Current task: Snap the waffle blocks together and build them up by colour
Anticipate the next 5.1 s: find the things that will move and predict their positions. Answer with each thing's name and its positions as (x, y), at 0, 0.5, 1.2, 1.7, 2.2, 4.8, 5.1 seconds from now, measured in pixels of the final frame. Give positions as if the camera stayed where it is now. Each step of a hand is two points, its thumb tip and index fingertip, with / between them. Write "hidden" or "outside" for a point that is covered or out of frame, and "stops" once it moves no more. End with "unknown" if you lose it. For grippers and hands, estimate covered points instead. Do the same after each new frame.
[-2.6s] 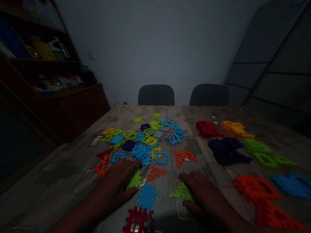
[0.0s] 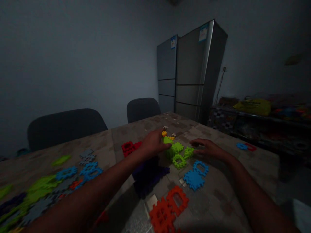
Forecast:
green square waffle block stack: (169, 140) (181, 142) (174, 148) (173, 154) (173, 154) hidden hidden
left hand: (170, 145)/(166, 129) (183, 141)/(180, 136) (180, 139)/(178, 135) (183, 145)/(182, 140) (182, 149)/(181, 145) unknown
right hand: (193, 151)/(189, 145) (197, 146)/(192, 143) (196, 145)/(191, 144) (196, 145)/(190, 144) (193, 155)/(186, 149) unknown

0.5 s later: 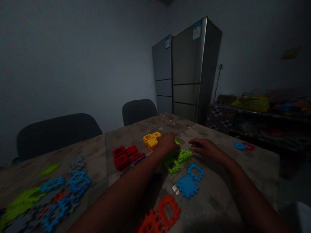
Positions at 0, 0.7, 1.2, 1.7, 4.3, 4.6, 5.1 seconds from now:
green square waffle block stack: (175, 144) (169, 151) (168, 157) (168, 157) hidden hidden hidden
left hand: (178, 143)/(174, 138) (175, 141)/(172, 137) (178, 147)/(177, 142) (177, 152)/(176, 147) unknown
right hand: (192, 148)/(187, 145) (191, 147)/(186, 146) (191, 147)/(185, 146) (188, 158)/(181, 152) unknown

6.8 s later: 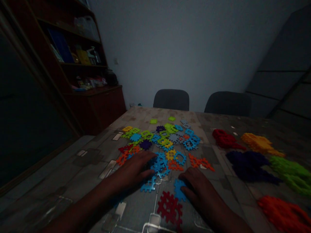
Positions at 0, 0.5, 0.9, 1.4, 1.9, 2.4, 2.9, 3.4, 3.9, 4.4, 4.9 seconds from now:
solid blue square waffle block: (181, 190) (182, 193) (187, 185) (188, 193) (188, 187) (190, 189) (190, 191) (190, 192) (189, 186) stops
blue four-hole square waffle block: (148, 183) (148, 183) (148, 184) (153, 180) (152, 177) (151, 178) (147, 176) (150, 175) (149, 177) (147, 178) (150, 181)
left hand: (152, 171)/(157, 157) (148, 169)/(153, 148) (145, 191)/(157, 167) (142, 190)/(164, 171) (152, 185)/(158, 159) (147, 189)/(159, 162) (141, 190)/(151, 161) (145, 184)/(158, 158) (143, 185)/(158, 161) (139, 187)/(158, 166) (141, 191)/(161, 171)
right hand: (186, 188)/(179, 182) (187, 203)/(179, 188) (192, 188)/(187, 187) (189, 202)/(181, 186) (188, 193)/(182, 178) (194, 197)/(185, 177) (195, 200)/(184, 178) (194, 202)/(184, 179) (192, 196)/(184, 174) (198, 160)/(191, 154) (186, 153)/(182, 150)

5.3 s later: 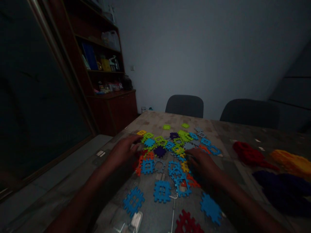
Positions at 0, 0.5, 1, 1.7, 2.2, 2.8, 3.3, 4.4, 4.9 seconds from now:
solid blue square waffle block: (150, 142) (146, 143) (159, 141) (210, 203) (210, 200) (208, 203) (210, 204) stops
blue four-hole square waffle block: (148, 166) (148, 166) (148, 166) (148, 166) (148, 166) (148, 166) (148, 166) (163, 186) (165, 187)
left hand: (139, 145)/(144, 139) (127, 140)/(131, 136) (142, 148)/(147, 146) (155, 202)/(170, 181) (155, 200)/(170, 179) (157, 203)/(174, 182) (143, 156)/(145, 155) (151, 198)/(170, 175) (157, 205)/(170, 180)
right hand: (190, 157)/(183, 155) (143, 145)/(144, 138) (157, 145)/(156, 140) (218, 228)/(205, 190) (212, 212)/(205, 184) (210, 215)/(201, 186) (212, 212)/(204, 187) stops

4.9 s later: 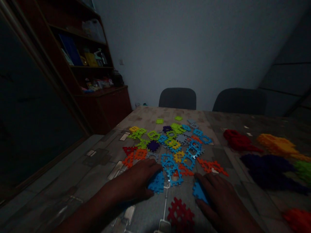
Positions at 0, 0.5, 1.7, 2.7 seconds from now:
right hand: (202, 196)/(194, 176) (196, 175)/(186, 169) (175, 154)/(163, 144) (168, 145)/(165, 142)

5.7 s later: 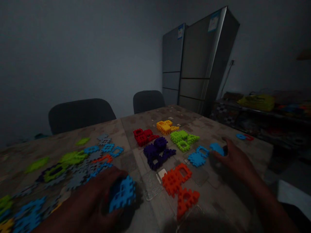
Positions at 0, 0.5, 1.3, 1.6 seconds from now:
solid blue square waffle block: (217, 150) (229, 150) (227, 152) (220, 152)
solid blue square waffle block: (217, 148) (229, 148) (227, 150) (220, 150)
blue four-hole square waffle block: (122, 195) (203, 149) stops
blue four-hole square waffle block: (121, 192) (203, 146) (205, 148) (204, 149)
left hand: (125, 199)/(132, 177) (206, 155)/(198, 144) (207, 154)/(198, 142) (174, 154)/(177, 148)
right hand: (213, 150)/(221, 138) (223, 149)/(237, 143) (224, 150)/(233, 144) (215, 152)/(225, 141)

